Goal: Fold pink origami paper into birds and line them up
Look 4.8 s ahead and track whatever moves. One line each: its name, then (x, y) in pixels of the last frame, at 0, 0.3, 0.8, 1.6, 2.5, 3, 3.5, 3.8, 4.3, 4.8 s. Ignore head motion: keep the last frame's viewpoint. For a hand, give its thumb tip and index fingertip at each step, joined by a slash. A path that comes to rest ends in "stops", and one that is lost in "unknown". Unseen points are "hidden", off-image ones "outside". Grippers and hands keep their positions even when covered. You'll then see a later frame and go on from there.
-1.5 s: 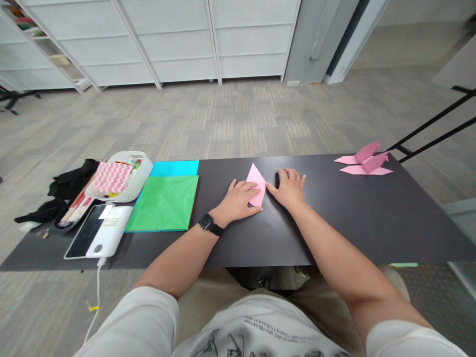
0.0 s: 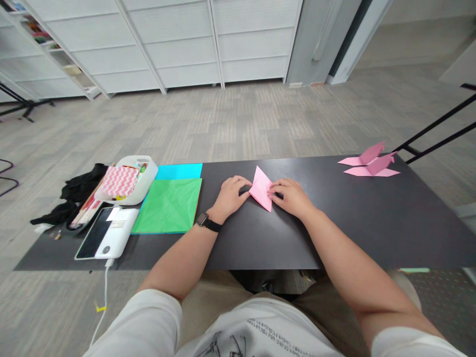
left hand: (249, 192)/(253, 188) (252, 197)/(254, 196) (253, 197)/(250, 195) (254, 196)/(251, 191) (258, 205)/(254, 192) (261, 214)/(256, 191) (258, 206)/(254, 191) (259, 206)/(255, 194) (258, 204)/(255, 187) (252, 195)/(254, 189)
right hand: (271, 196)/(267, 195) (268, 201)/(266, 199) (264, 206)/(262, 205) (265, 204)/(258, 201) (263, 200)/(260, 195) (264, 199)/(259, 195) (264, 199)/(259, 195) (264, 199)/(260, 195) (264, 199)/(260, 195) (263, 204)/(257, 201)

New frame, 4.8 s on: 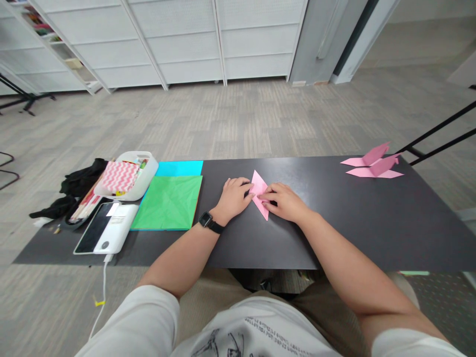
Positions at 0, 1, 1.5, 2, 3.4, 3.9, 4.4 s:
left hand: (253, 194)/(255, 188) (253, 194)/(256, 192) (253, 195)/(256, 196) (256, 197)/(259, 198) (254, 198)/(252, 198) (254, 193)/(251, 195) (253, 191)/(257, 191)
right hand: (264, 203)/(257, 200) (266, 199)/(262, 190) (267, 196)/(264, 196) (269, 198)/(264, 199) (273, 197)/(269, 195) (271, 192)/(270, 193) (270, 192)/(265, 192)

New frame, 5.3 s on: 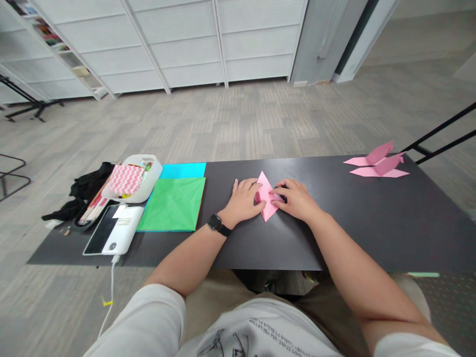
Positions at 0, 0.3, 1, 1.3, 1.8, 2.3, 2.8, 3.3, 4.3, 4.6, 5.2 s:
partly folded pink origami paper: (266, 196) (266, 193) (266, 192) (266, 192) (264, 192) (263, 192) (263, 196) (265, 202) (266, 203) (265, 202) (265, 207)
left hand: (263, 202)/(264, 188) (256, 200)/(264, 191) (258, 205)/(259, 201) (256, 200)/(259, 201) (255, 198)/(256, 200) (258, 202)/(257, 198) (253, 196)/(255, 197) (259, 199)/(258, 199) (253, 200)/(253, 201) (251, 199)/(253, 197) (255, 207)/(258, 204)
right hand: (274, 201)/(270, 195) (276, 197)/(271, 190) (275, 197)/(271, 191) (276, 197)/(270, 191) (273, 204)/(268, 197) (274, 195)/(270, 198) (269, 202)/(265, 197) (272, 199)/(271, 204) (272, 196)/(276, 203) (271, 196)/(275, 203) (272, 195)/(270, 203)

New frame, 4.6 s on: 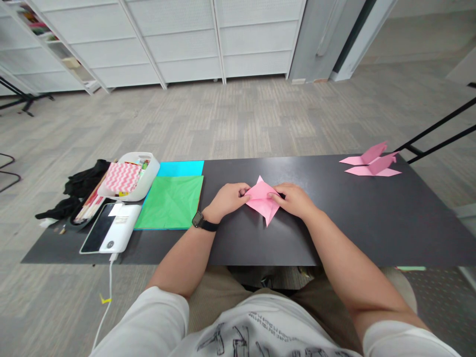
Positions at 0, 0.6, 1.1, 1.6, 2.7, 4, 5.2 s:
left hand: (249, 197)/(251, 195) (253, 205)/(257, 202) (251, 198)/(253, 186) (253, 191)/(253, 190) (249, 200)/(260, 189) (259, 203)/(261, 205) (260, 203)/(259, 204)
right hand: (269, 195)/(273, 201) (270, 193)/(268, 201) (275, 192)/(269, 182) (268, 207)/(264, 206) (277, 196)/(271, 196) (275, 192)/(270, 193) (280, 193)/(279, 193)

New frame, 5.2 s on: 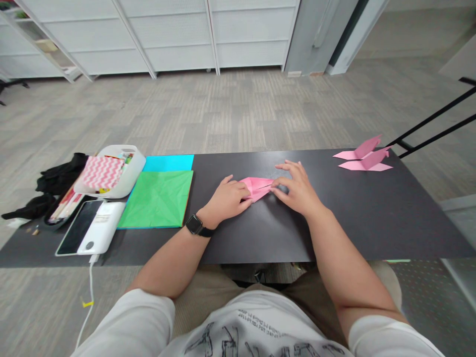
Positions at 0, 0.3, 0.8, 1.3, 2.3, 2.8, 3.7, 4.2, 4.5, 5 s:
left hand: (252, 199)/(250, 201) (254, 198)/(251, 194) (254, 198)/(252, 191) (255, 197)/(253, 196) (255, 198)/(254, 195) (258, 195)/(255, 192) (249, 193)/(244, 172) (238, 188)/(239, 177) (236, 189)/(239, 184) (232, 189)/(234, 189)
right hand: (273, 189)/(272, 189) (273, 187)/(273, 187) (275, 184)/(279, 168) (261, 190)/(284, 159) (280, 184)/(304, 160) (285, 183)/(282, 185) (260, 202)/(253, 197) stops

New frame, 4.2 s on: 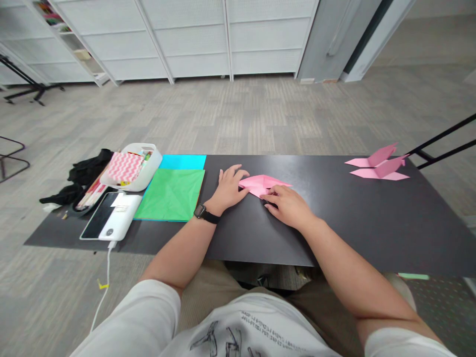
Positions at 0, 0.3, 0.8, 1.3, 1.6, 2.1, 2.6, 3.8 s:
left hand: (247, 189)/(248, 178) (245, 189)/(248, 184) (241, 189)/(243, 189) (237, 187)/(240, 188) (237, 185)/(240, 188) (246, 189)/(248, 175) (237, 187)/(241, 176) (251, 186)/(254, 187)

